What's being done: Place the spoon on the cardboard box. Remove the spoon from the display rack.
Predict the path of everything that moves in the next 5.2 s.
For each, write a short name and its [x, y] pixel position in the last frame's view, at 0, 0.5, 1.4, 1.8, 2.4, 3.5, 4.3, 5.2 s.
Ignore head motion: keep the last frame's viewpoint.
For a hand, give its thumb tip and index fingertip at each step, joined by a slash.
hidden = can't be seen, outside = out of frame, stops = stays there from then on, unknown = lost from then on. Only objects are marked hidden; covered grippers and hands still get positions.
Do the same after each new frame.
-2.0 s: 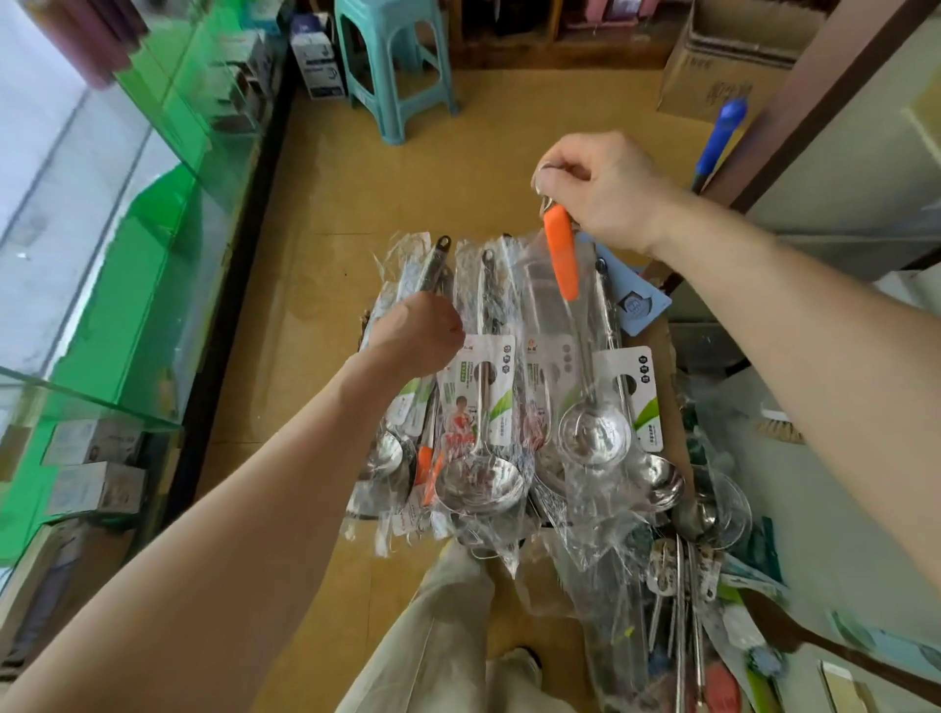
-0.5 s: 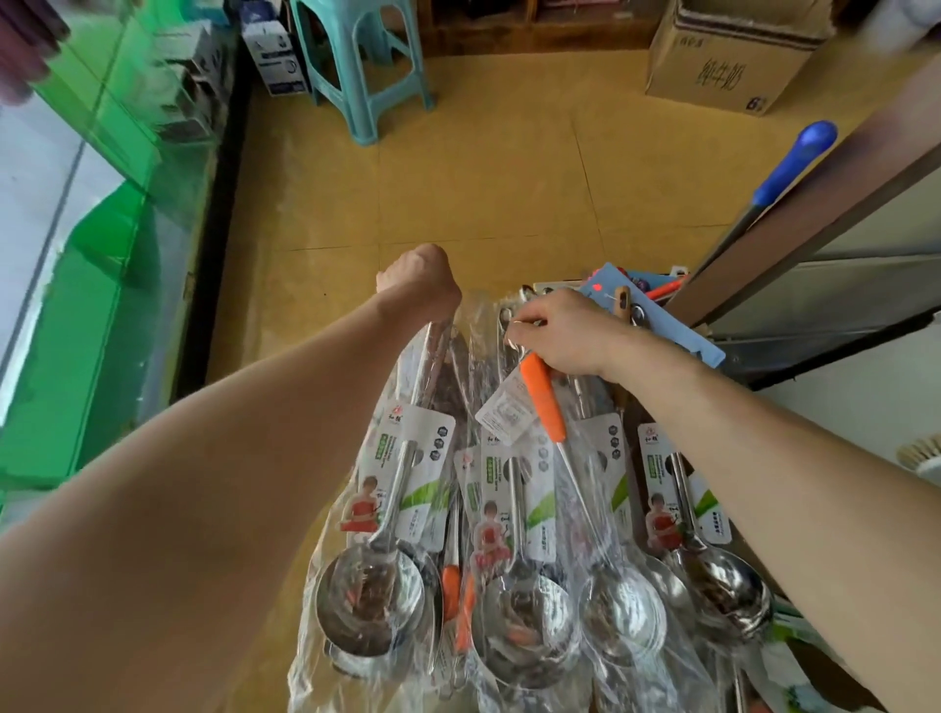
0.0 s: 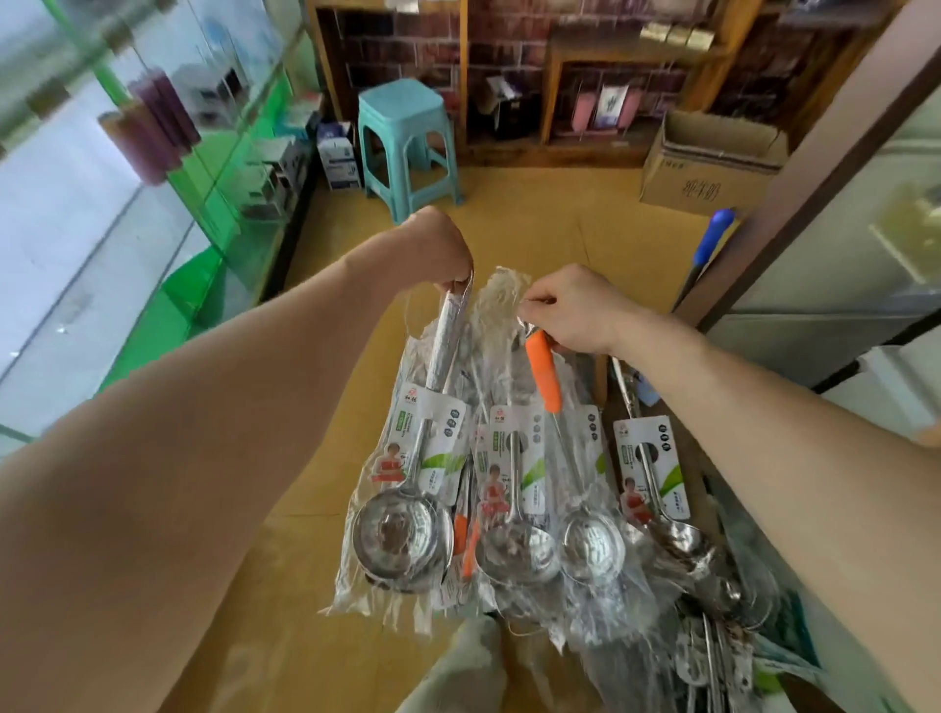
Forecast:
orange-handled ladle: [565, 445] [616, 576] hidden hidden hidden hidden hidden hidden
steel ladle in plastic wrap with card label: [422, 434] [431, 612] hidden hidden hidden hidden hidden hidden
left hand: [449, 275]/[459, 278] [500, 357]/[494, 351] unknown
right hand: [520, 305]/[538, 327] [636, 377]/[613, 392] unknown

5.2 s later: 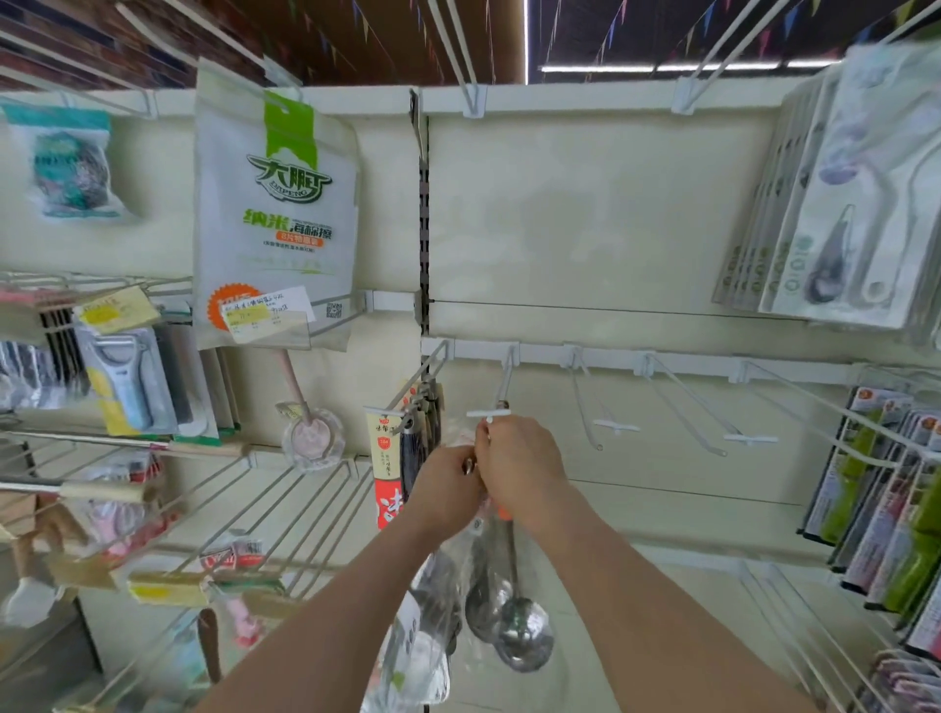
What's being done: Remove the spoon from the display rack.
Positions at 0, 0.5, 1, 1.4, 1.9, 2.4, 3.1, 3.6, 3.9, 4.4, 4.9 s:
orange-handled ladle: [512, 556] [501, 560] [489, 562] [504, 547] [500, 567] stops
steel ladle in plastic wrap with card label: [419, 617] [417, 653] [401, 635] [443, 634] [547, 709] [604, 688] [581, 637] [578, 644] [578, 622] [601, 600] [622, 618]
left hand: [471, 470]/[485, 489] [484, 474]/[497, 480] [492, 465]/[496, 475] [491, 457]/[474, 458] [541, 449]/[563, 503] [610, 474]/[639, 493] [598, 464]/[601, 457] [599, 462]/[597, 452] [594, 459]/[590, 449] [579, 448]/[591, 456] [516, 515]/[519, 515]
right hand: [488, 419]/[485, 427] [488, 420]/[486, 444] [492, 422]/[487, 455] [489, 418]/[483, 414] [586, 488]/[561, 477] [611, 482]/[594, 492] [595, 443]/[596, 449] [610, 441]/[588, 429] [598, 455]/[576, 424] [618, 451]/[599, 458] [583, 514]/[558, 487]

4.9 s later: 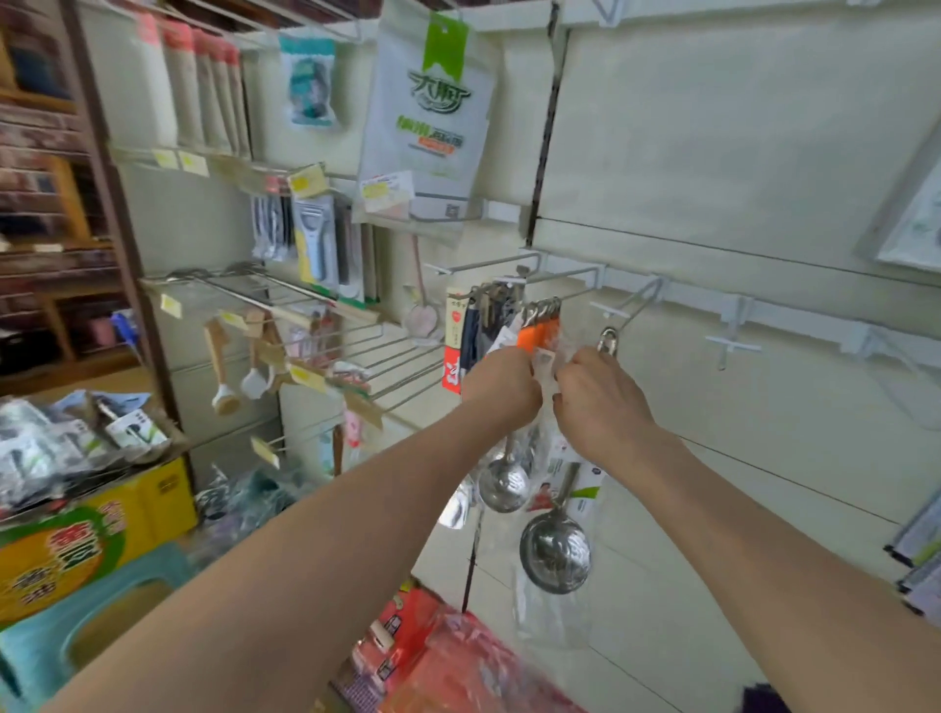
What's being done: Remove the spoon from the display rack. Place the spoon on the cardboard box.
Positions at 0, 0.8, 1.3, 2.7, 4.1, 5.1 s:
steel ladle in plastic wrap with card label: hidden [6, 453] [6, 453] [6, 453] [9, 456] [27, 416]
left hand: [522, 379]/[528, 383] [150, 372]/[156, 375] outside outside [4, 418]/outside [36, 380]/[50, 391]
right hand: [566, 384]/[559, 363] [210, 374]/[215, 376] [42, 378]/[39, 387] [28, 400]/[25, 408] [6, 410]/[13, 415] [24, 342]/[34, 347]

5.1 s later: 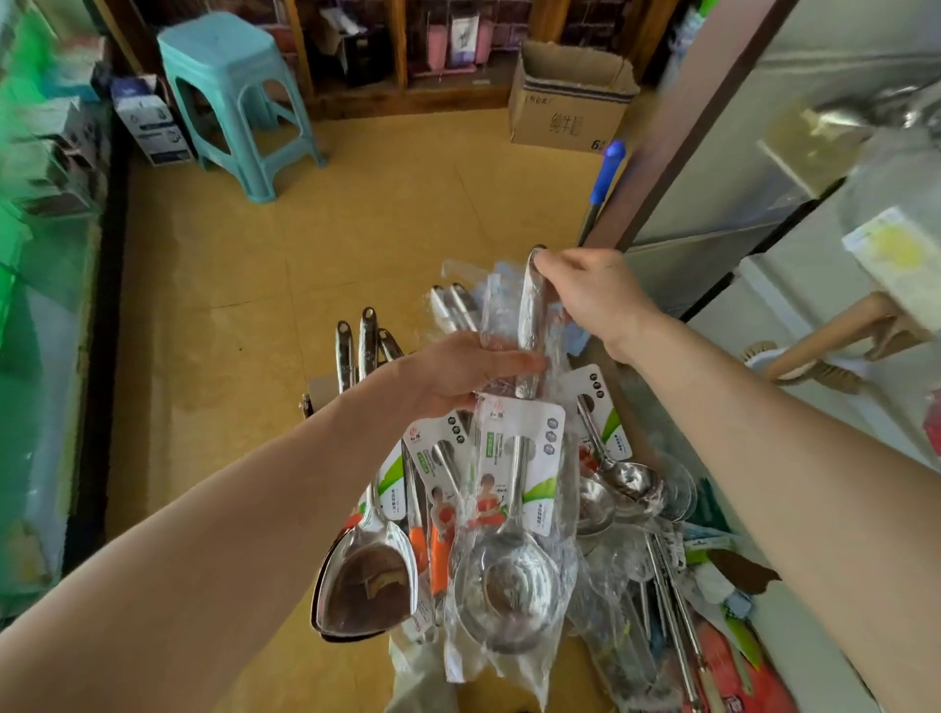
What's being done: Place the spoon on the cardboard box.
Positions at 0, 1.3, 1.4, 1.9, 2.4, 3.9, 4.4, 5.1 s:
steel ladle in plastic wrap with card label: [519, 445] outside hidden hidden hidden hidden hidden hidden

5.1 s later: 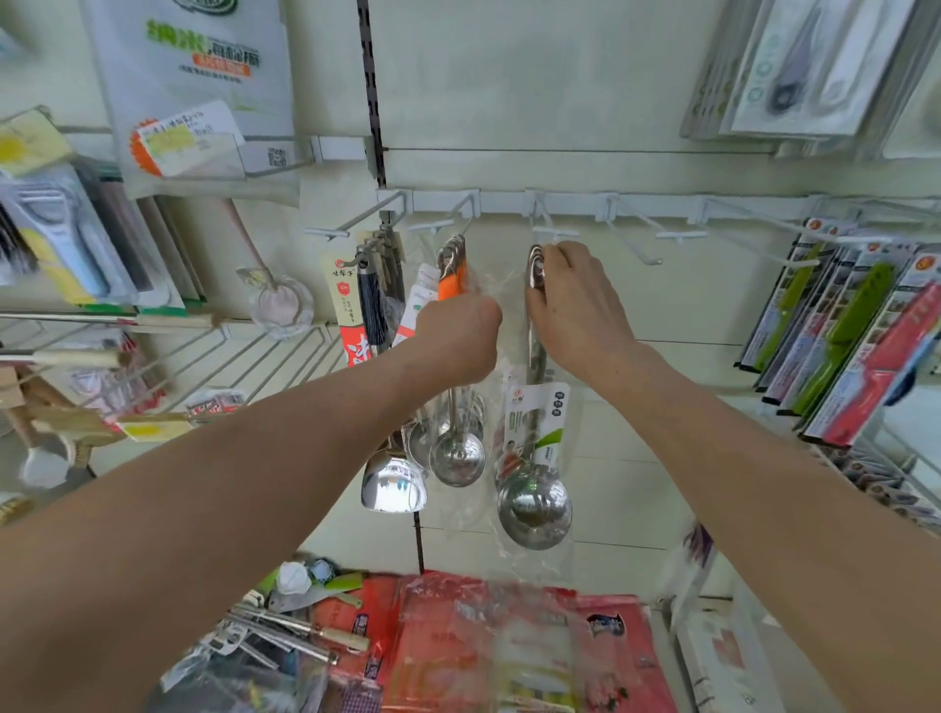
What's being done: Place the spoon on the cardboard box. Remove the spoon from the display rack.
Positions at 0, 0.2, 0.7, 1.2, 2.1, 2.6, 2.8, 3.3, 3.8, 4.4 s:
left hand: [468, 332]/[477, 345] [452, 339]/[458, 352] [277, 384]/[296, 383] outside outside outside outside outside outside outside
right hand: [536, 278]/[545, 256] [536, 305]/[531, 273] [359, 372]/[363, 365] [27, 468]/[53, 472] outside outside outside outside outside outside

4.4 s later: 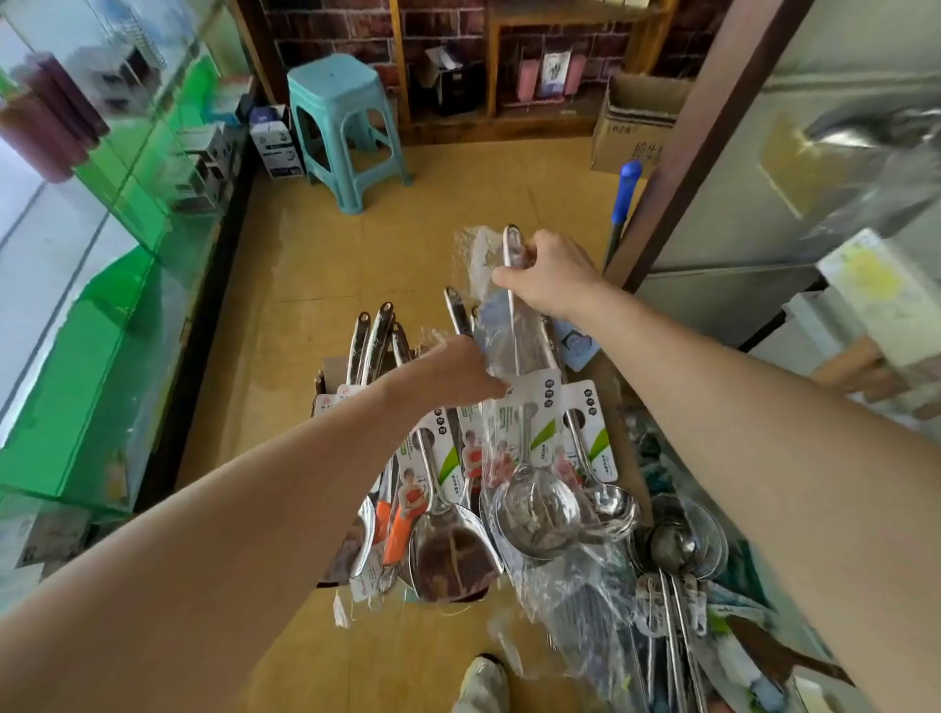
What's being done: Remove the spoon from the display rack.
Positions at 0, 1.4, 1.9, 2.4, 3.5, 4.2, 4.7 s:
steel ladle in plastic wrap with card label: [523, 400] outside hidden hidden hidden hidden hidden
left hand: [502, 381]/[482, 377] outside unknown

